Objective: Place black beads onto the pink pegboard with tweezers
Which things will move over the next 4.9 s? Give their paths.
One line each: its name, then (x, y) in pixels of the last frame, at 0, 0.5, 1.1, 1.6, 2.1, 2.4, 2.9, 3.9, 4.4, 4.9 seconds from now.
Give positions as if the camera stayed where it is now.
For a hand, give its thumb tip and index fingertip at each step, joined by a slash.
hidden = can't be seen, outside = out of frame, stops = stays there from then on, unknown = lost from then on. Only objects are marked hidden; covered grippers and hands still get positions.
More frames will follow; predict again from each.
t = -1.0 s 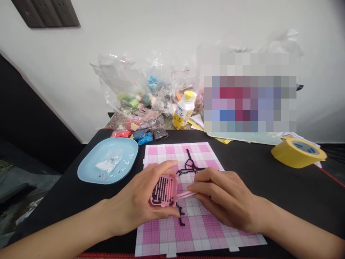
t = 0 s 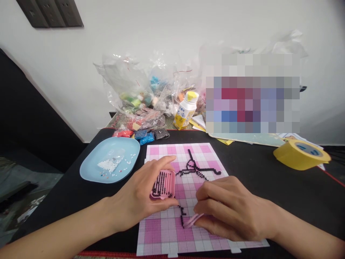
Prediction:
small pink bead tray: (163, 184) (163, 185) (163, 185) (163, 185) (163, 185) (163, 184) (163, 185) (167, 198) (167, 197) (164, 196)
pink tweezers: (194, 219) (193, 220) (194, 217) (192, 221) (191, 221) (191, 221) (192, 223) (185, 199) (185, 195) hidden
left hand: (178, 201)/(176, 157) (178, 203)/(176, 158) (178, 203)/(176, 157) (178, 203)/(176, 157) (177, 203)/(176, 157) (177, 203)/(176, 157) (177, 202)/(175, 156) (187, 239)/(178, 157) (186, 235)/(178, 159) (186, 232)/(175, 158)
right hand: (200, 222)/(199, 215) (200, 222)/(198, 215) (201, 218)/(199, 212) (199, 223)/(197, 215) (198, 223)/(195, 214) (197, 224)/(195, 215) (199, 226)/(197, 215) (202, 196)/(189, 192) (202, 194)/(188, 189) unknown

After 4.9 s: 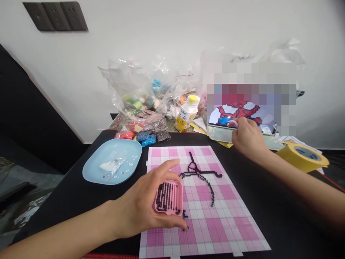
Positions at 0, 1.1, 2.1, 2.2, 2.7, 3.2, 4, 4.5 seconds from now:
small pink bead tray: (168, 198) (166, 193) (168, 192) (168, 192) (165, 184) stops
pink tweezers: hidden (219, 136) (183, 193) (183, 193) (194, 192) (195, 218) (191, 227) (191, 225)
left hand: (189, 234)/(179, 160) (186, 227)/(176, 157) (187, 228)/(176, 156) (187, 227)/(176, 156) (181, 203)/(175, 155) (177, 194)/(170, 153) (179, 197)/(171, 152) (182, 199)/(171, 152)

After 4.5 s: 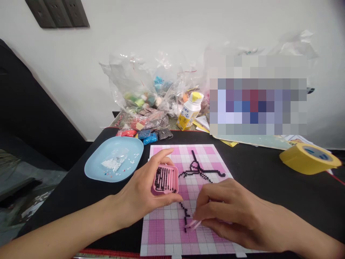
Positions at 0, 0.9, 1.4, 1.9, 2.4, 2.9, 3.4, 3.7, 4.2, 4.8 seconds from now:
small pink bead tray: (165, 180) (159, 234) (160, 237) (160, 235) (159, 231) (161, 231) stops
pink tweezers: (193, 224) (191, 223) (185, 221) (184, 222) (204, 234) (205, 238) (204, 237) (205, 239) (196, 251) (190, 248)
left hand: (184, 198)/(173, 150) (171, 247)/(163, 191) (173, 249)/(160, 190) (173, 250)/(157, 188) (171, 245)/(160, 194) (170, 243)/(167, 200) (173, 248)/(168, 203) (172, 248)/(168, 201) (170, 250)/(167, 200) (166, 247)/(168, 203)
right hand: (207, 219)/(194, 224) (210, 223)/(198, 218) (202, 225)/(192, 217) (202, 225)/(191, 218) (219, 236)/(211, 231) (219, 238)/(213, 232) (220, 241)/(212, 234) (221, 240)/(212, 234) (206, 245)/(202, 242) (202, 246)/(198, 244)

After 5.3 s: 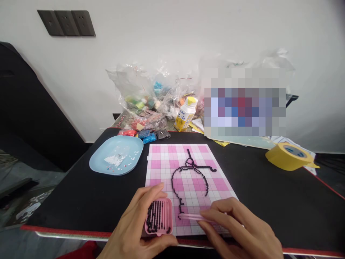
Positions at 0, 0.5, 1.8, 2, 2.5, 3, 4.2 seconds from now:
left hand: (165, 232)/(164, 187) (167, 230)/(164, 188) (167, 230)/(165, 192) (167, 229)/(164, 190) (166, 229)/(164, 188) (166, 228)/(169, 194) (167, 230)/(170, 193)

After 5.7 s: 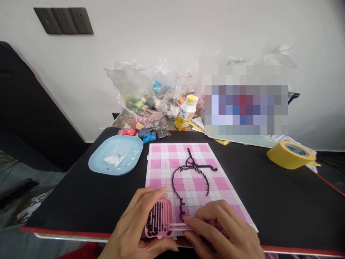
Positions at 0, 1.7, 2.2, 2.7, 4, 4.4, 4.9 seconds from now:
pink tweezers: (181, 227) (201, 219) (199, 220) (199, 220) (201, 219) stops
right hand: (189, 222)/(188, 221) (210, 216)/(210, 217) (209, 218)/(207, 218) (210, 217)/(207, 218) stops

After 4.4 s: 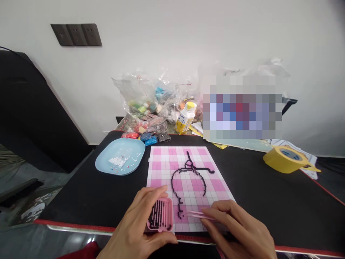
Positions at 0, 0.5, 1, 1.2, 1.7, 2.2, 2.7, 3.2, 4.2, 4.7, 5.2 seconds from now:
small pink bead tray: (160, 214) (160, 214) (160, 214) (160, 214) (160, 214) (159, 214) (158, 215) (160, 206) (165, 200) stops
pink tweezers: (198, 214) (198, 217) (197, 216) (197, 217) (198, 217) (205, 221) (213, 224) (211, 218) (187, 200) (184, 203) (202, 195)
pink checkered pegboard: (189, 183) (189, 183) (189, 183) (189, 183) (189, 183) (189, 183) (188, 184) (189, 179) (191, 170) stops
left hand: (169, 230)/(168, 191) (168, 230)/(167, 191) (167, 230)/(167, 190) (167, 230)/(168, 190) (167, 231)/(167, 191) (162, 224)/(162, 185) (161, 221)/(153, 182) (165, 213)/(152, 176) (172, 207)/(160, 167) (173, 209)/(159, 168) (171, 208)/(161, 172)

